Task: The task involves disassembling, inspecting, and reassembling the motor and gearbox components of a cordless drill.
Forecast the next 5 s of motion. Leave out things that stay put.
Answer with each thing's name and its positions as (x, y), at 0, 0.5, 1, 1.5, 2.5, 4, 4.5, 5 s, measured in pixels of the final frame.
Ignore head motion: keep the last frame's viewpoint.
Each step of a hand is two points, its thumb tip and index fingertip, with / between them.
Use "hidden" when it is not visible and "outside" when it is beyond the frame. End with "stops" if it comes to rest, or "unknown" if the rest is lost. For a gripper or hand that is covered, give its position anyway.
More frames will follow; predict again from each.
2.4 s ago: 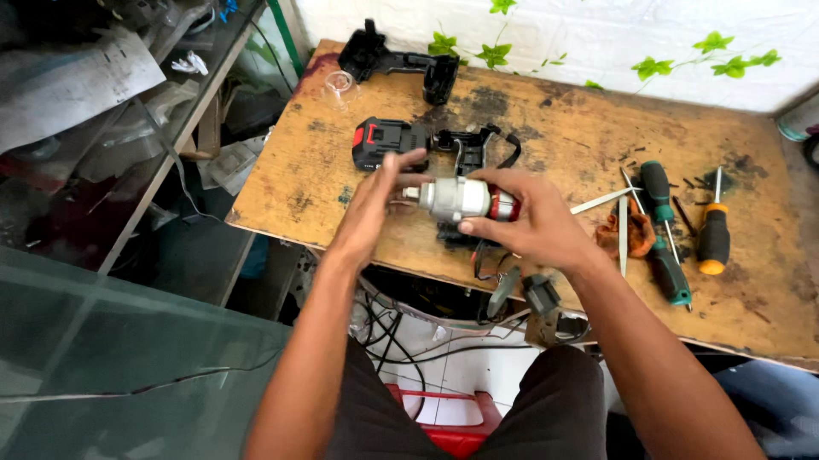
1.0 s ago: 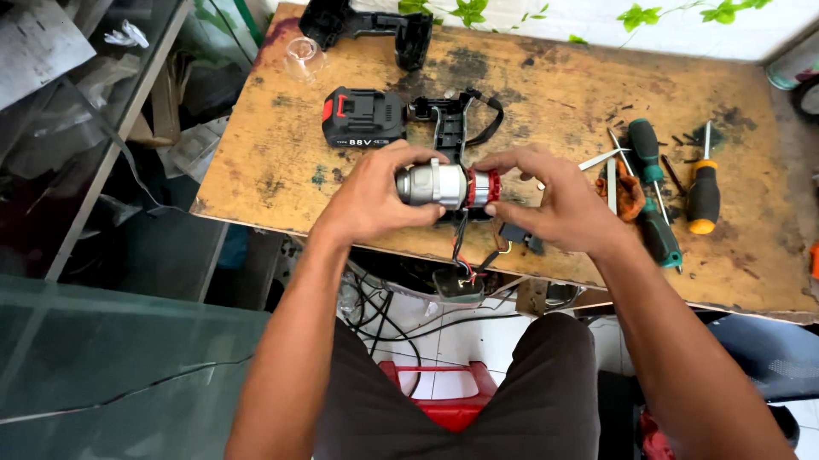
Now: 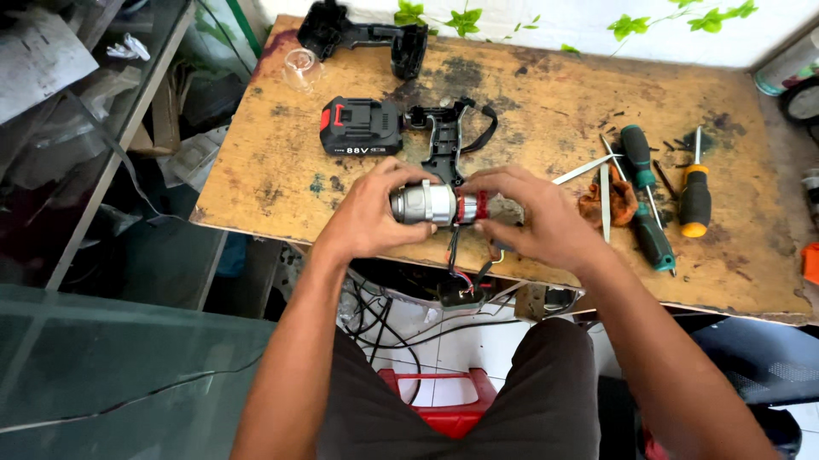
black wired trigger switch: (519, 236) (519, 236) (519, 236) (511, 209) (499, 169) (513, 112) stops
left hand: (429, 235)/(435, 184) (429, 235)/(432, 181) (428, 234)/(433, 181) (432, 235)/(434, 184) (434, 226)/(435, 178) (435, 245)/(430, 168) (419, 225)/(416, 185) (419, 227)/(420, 184)
right hand: (476, 227)/(464, 190) (444, 302)/(467, 272) (465, 290)/(457, 287) (491, 229)/(484, 214) (485, 131)/(461, 100) (477, 227)/(473, 188) (453, 229)/(449, 185) (446, 232)/(448, 185)

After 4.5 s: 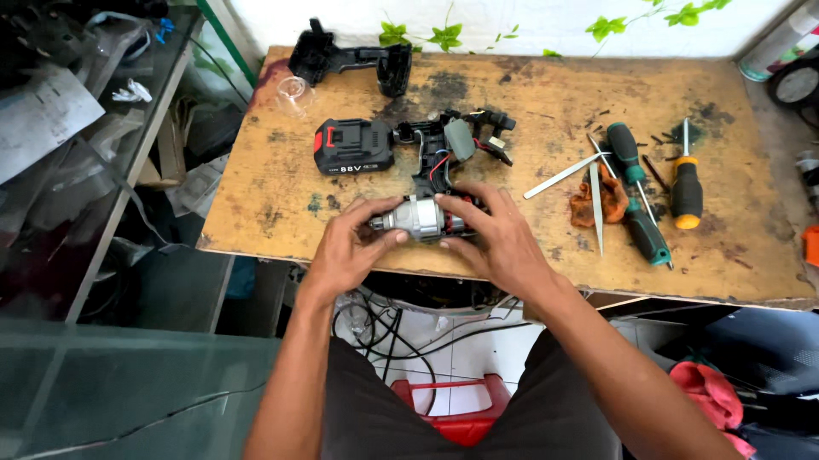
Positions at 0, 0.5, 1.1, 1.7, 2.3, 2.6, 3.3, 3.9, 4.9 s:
silver and red motor-gearbox assembly: (426, 217) (425, 219) (424, 216) (426, 217) (429, 215) (431, 214) (450, 226) (443, 228) (472, 197)
black drill housing half: (433, 155) (433, 155) (433, 155) (434, 155) (433, 154) (434, 155) (473, 139) (449, 158) (537, 125)
black wrist strap: hidden hidden hidden hidden hidden hidden (535, 123) hidden (592, 125)
left hand: (408, 239)/(403, 201) (408, 240)/(407, 199) (426, 238)/(414, 192) (429, 240)/(418, 192) (430, 237)/(415, 194) (430, 236)/(416, 192) (460, 248)/(415, 190) (460, 236)/(429, 196) (465, 193)/(429, 157)
right hand: (442, 240)/(433, 199) (435, 243)/(433, 199) (434, 241)/(433, 194) (435, 242)/(432, 196) (473, 248)/(474, 176) (476, 245)/(468, 184) (466, 247)/(475, 212) (474, 244)/(469, 232) (479, 230)/(499, 180)

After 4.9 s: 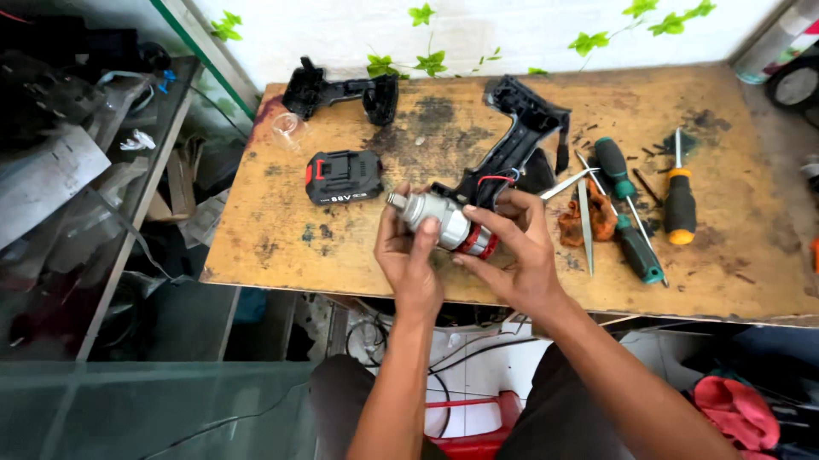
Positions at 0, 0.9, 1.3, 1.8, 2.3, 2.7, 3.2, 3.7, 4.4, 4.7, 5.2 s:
silver and red motor-gearbox assembly: (447, 224) (405, 220) (406, 222) (412, 229) (413, 233) (414, 233) (409, 230) (410, 229) (415, 234) (417, 234) (410, 228)
black drill housing half: (514, 147) (455, 152) (477, 189) (477, 209) (476, 210) (466, 212) (458, 212) (456, 207) (504, 163) (501, 163) (499, 156)
black wrist strap: (563, 147) (510, 164) hidden hidden hidden hidden hidden hidden hidden hidden hidden
left hand: (439, 221)/(405, 187) (386, 193)/(396, 192) (409, 202)/(402, 191) (422, 216)/(413, 195) (422, 217)/(413, 198) (422, 217)/(410, 192) (409, 212)/(405, 197) (408, 208)/(404, 196) (409, 207)/(401, 184) (409, 207)/(404, 187) (402, 205)/(392, 178)
right hand: (456, 256)/(470, 208) (449, 258)/(447, 250) (439, 231)/(440, 221) (367, 191)/(396, 179) (366, 196)/(396, 187) (362, 192)/(398, 182) (357, 196)/(403, 181) (353, 188)/(392, 160) (372, 172)/(378, 176) (374, 173)/(378, 174) (337, 189)/(377, 166)

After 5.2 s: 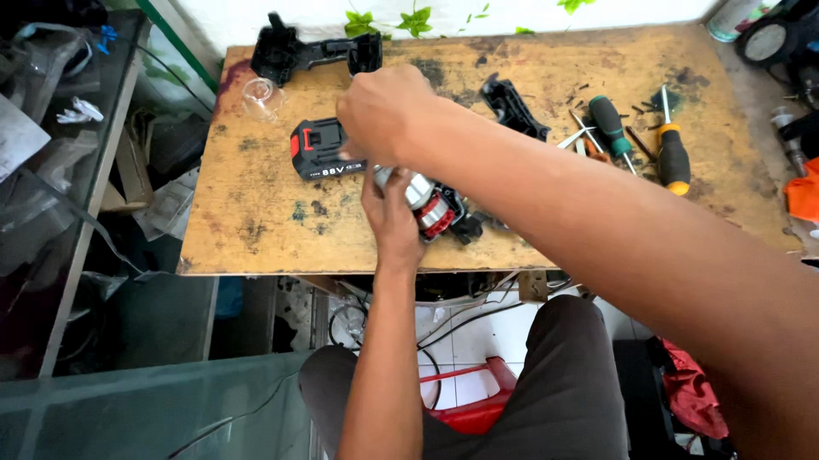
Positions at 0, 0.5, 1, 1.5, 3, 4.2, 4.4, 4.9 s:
silver and red motor-gearbox assembly: (417, 195) (389, 190) (394, 190) (409, 190) (407, 188) (406, 181) stops
black drill housing half: (509, 112) (452, 121) (457, 122) (480, 145) (456, 151) (472, 172) stops
black wired trigger switch: (467, 229) (452, 219) (451, 219) (510, 198) (448, 146) (490, 206) (481, 219) (472, 225)
black wrist strap: hidden (512, 133) (516, 142) hidden hidden (549, 171) stops
left hand: (409, 170)/(394, 142) (369, 163)/(376, 162) (373, 168)/(372, 157) (406, 168)/(394, 154) (406, 164)/(398, 155) (409, 136)/(403, 152) (416, 138)/(405, 151) (412, 145)/(398, 165)
right hand: (335, 156)/(377, 129) (459, 231)/(480, 212) (446, 232)/(460, 212) (526, 165)/(536, 128) (461, 134)/(435, 127) (503, 216)/(505, 200) (494, 228)/(498, 214) (486, 236)/(496, 232)

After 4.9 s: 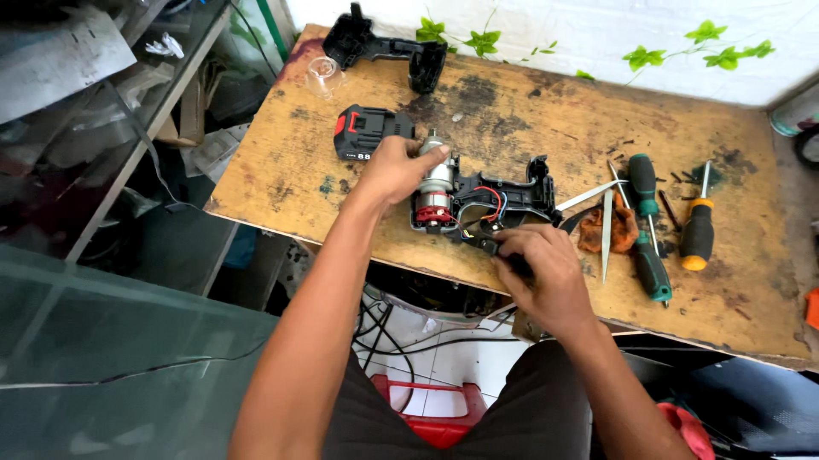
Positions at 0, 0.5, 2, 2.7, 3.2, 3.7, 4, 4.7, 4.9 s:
silver and red motor-gearbox assembly: (434, 183) (437, 187) (455, 169) (451, 174) (439, 173) (435, 168) (432, 168) (452, 119) (458, 97)
black drill housing half: (502, 197) (505, 200) (518, 190) (518, 190) (499, 209) (496, 211) (496, 217) (491, 189) (482, 180)
black wired trigger switch: (484, 243) (487, 242) (496, 230) (502, 213) (482, 184) (478, 184) (475, 188) (487, 141) (492, 126)
left hand: (450, 154)/(432, 170) (448, 152)/(426, 147) (444, 212)/(449, 191) (445, 208)/(452, 192) (431, 202)/(438, 187) (438, 207)/(439, 196) (458, 216)/(438, 179) (474, 155)/(401, 105) (492, 119)/(416, 89)
right hand: (494, 256)/(504, 255) (492, 256)/(503, 256) (508, 250)/(514, 248) (512, 222)/(509, 208) (496, 167)/(490, 150) (489, 170)/(481, 156) (484, 179)/(475, 163) (498, 141)/(500, 118) (504, 126)/(511, 103)

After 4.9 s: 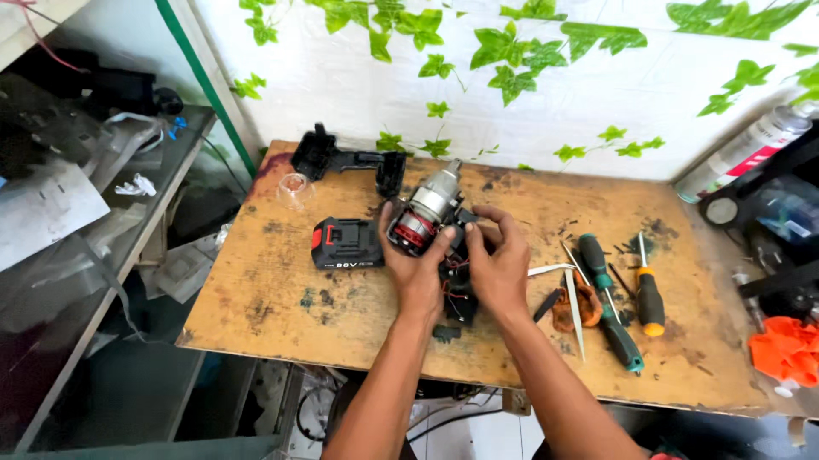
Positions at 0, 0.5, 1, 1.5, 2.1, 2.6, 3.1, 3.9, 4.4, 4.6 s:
silver and red motor-gearbox assembly: (427, 208) (441, 195) (437, 195) (435, 194) (454, 204) (455, 206) (454, 202) (445, 198) (435, 197) (445, 222)
black drill housing half: (457, 275) (455, 264) (450, 262) (447, 263) (465, 273) (465, 275) (464, 273) (456, 259) (440, 264) (442, 290)
black wired trigger switch: (461, 230) (473, 220) (465, 220) (457, 224) (476, 237) (477, 240) (479, 237) (463, 218) (453, 218) (459, 247)
black wrist strap: (546, 304) (546, 304) (546, 304) (546, 304) (546, 304) (546, 304) (546, 304) (514, 300) (528, 284) (532, 280)
left hand: (462, 229)/(388, 203) (472, 220)/(412, 183) (456, 213)/(418, 188) (441, 214)/(425, 187) (475, 232)/(433, 195) (475, 234)/(432, 197) (476, 228)/(435, 196) (465, 203)/(432, 199) (449, 203)/(424, 198) (462, 232)/(430, 220)
right hand: (472, 230)/(474, 209) (478, 233)/(488, 215) (457, 246)/(476, 211) (471, 260)/(491, 227) (504, 242)/(518, 219) (468, 204)/(479, 202) (469, 199)/(476, 195) (471, 347)/(489, 337) (486, 327)/(488, 306) (513, 304)/(519, 285)

